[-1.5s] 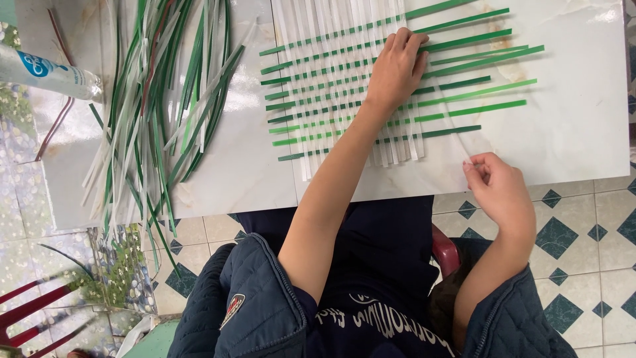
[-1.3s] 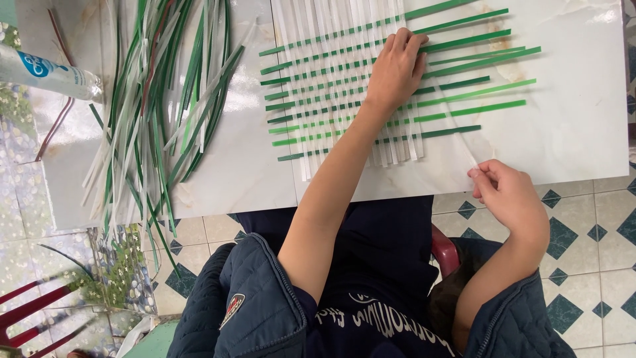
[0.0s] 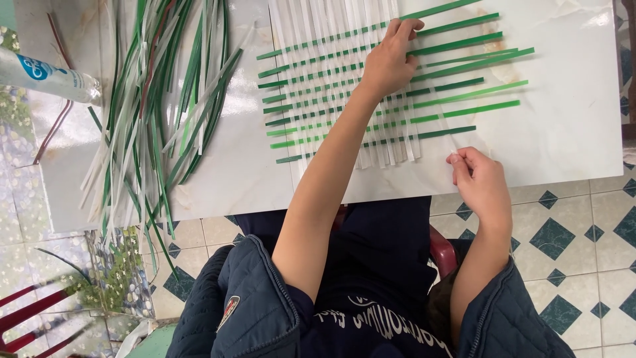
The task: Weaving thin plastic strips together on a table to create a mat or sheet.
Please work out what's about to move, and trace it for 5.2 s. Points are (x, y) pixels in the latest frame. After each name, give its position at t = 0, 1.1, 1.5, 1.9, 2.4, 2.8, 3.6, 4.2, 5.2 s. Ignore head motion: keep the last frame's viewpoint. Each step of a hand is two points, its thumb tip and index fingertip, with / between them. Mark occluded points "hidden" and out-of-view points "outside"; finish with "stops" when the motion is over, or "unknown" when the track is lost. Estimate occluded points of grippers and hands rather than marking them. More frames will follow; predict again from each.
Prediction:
translucent white plastic strip: (449, 138) (444, 140) (435, 139) (432, 140) (429, 143) (428, 143) (427, 139) (430, 137) (432, 133)
left hand: (407, 58)/(419, 29) (413, 58)/(420, 38) (407, 63)/(422, 39) (408, 63)/(417, 40) (408, 62)/(415, 40) (408, 59)/(416, 39) (383, 33)/outside (400, 27)/(407, 10) (398, 25)/(406, 9)
right hand: (457, 158)/(447, 164) (456, 162)/(446, 170) (443, 160)/(434, 169) (437, 161)/(432, 169) (433, 162)/(428, 172) (432, 159)/(428, 167) (430, 163)/(431, 174) (429, 158)/(428, 169) (434, 155)/(431, 163)

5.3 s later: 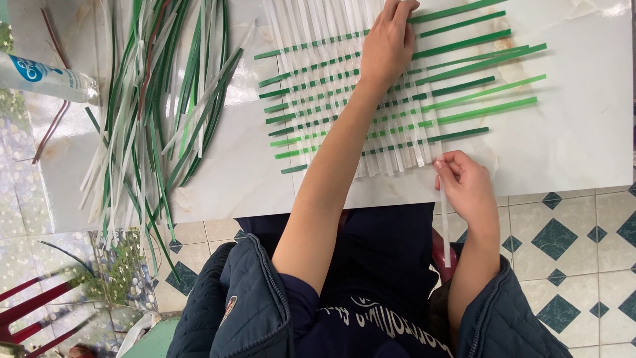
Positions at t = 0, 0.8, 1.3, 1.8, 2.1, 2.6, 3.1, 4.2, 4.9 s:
translucent white plastic strip: (437, 139) (439, 131) (438, 115) (437, 101) (436, 90) (435, 80) (432, 74) (431, 60) (432, 58)
left hand: (403, 26)/(414, 8) (402, 27)/(413, 8) (403, 26)/(414, 9) (402, 28)/(414, 9) (403, 27)/(413, 10) (402, 27)/(413, 11) (401, 26)/(414, 10) (353, 75)/(311, 33) (326, 67)/(287, 41)
right hand: (438, 162)/(435, 170) (440, 179)/(440, 188) (444, 181)/(443, 192) (447, 178)/(446, 181) (439, 172)/(441, 168) (453, 167)/(452, 159) (446, 153)/(446, 148) (450, 115)/(459, 114) (374, 64)/(412, 27)

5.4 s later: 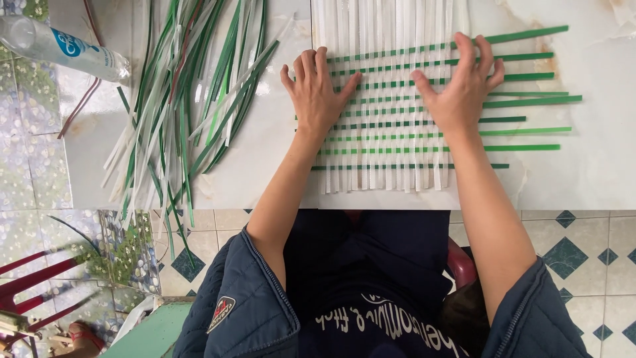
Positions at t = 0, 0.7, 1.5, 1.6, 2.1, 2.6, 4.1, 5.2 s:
translucent white plastic strip: (468, 73) (463, 79) (462, 81) (458, 82) (454, 82) stops
left hand: (358, 72)/(324, 52) (443, 135)/(437, 76) stops
right hand: (414, 68)/(455, 40) (494, 78)/(488, 80) (493, 85)/(490, 95) (491, 86)/(487, 94) (485, 87)/(480, 98) (467, 148)/(473, 129) (456, 186)/(465, 159) (461, 144)/(472, 110)

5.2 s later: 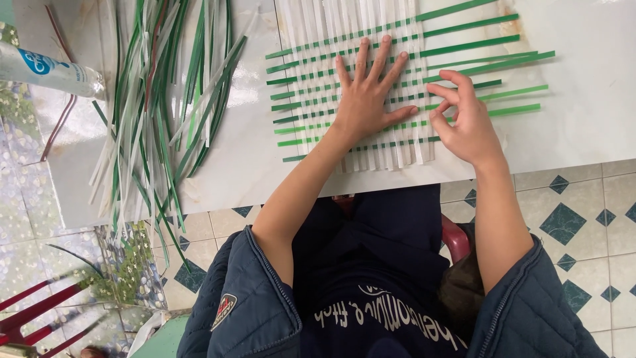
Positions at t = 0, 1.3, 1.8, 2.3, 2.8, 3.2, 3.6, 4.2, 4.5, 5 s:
right hand: (432, 113)/(438, 78) (411, 34)/(413, 7) (410, 32)/outside (411, 34)/(407, 11) (409, 34)/(414, 7) (409, 33)/(414, 2) (410, 34)/(407, 11) (408, 35)/(412, 5) (408, 36)/(407, 10) (409, 36)/(407, 10)

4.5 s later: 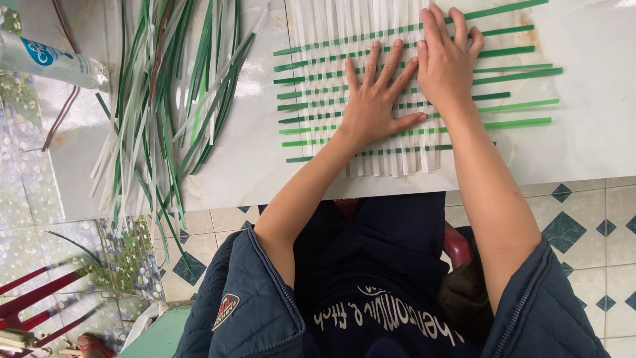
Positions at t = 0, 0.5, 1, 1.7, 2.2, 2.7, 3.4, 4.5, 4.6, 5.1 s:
left hand: (428, 118)/(417, 58) (428, 118)/(417, 57) (428, 118)/(416, 57) (428, 118)/(416, 58) (428, 118)/(416, 58) (428, 117)/(416, 58) (428, 117)/(417, 56) (369, 108)/(345, 65) (359, 95)/(320, 46) (354, 92)/(313, 42)
right hand: (422, 40)/(423, 14) (423, 40)/(423, 14) (422, 39)/(423, 13) (422, 40)/(425, 12) (423, 40)/(424, 12) (422, 40)/(423, 13) (447, 30)/(446, 6) (416, 65)/(442, 30) (410, 56)/(446, 12) (402, 54)/(449, 17)

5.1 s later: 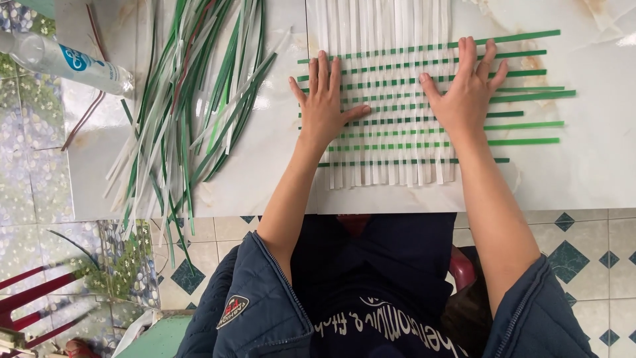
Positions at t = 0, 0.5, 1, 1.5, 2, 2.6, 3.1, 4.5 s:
left hand: (372, 107)/(336, 58) (369, 107)/(354, 77) (395, 216)/(408, 226) (353, 268)/(370, 281) (335, 302)/(354, 315) (307, 298)/(327, 313) (239, 206)/(253, 215) (222, 67)/(203, 37)
right hand: (421, 73)/(467, 40) (407, 122)/(431, 97) (397, 153)/(420, 128) (396, 154)/(419, 129) (397, 153)/(420, 129) (398, 153)/(421, 129) (395, 152)/(418, 125) (394, 150)/(412, 125)

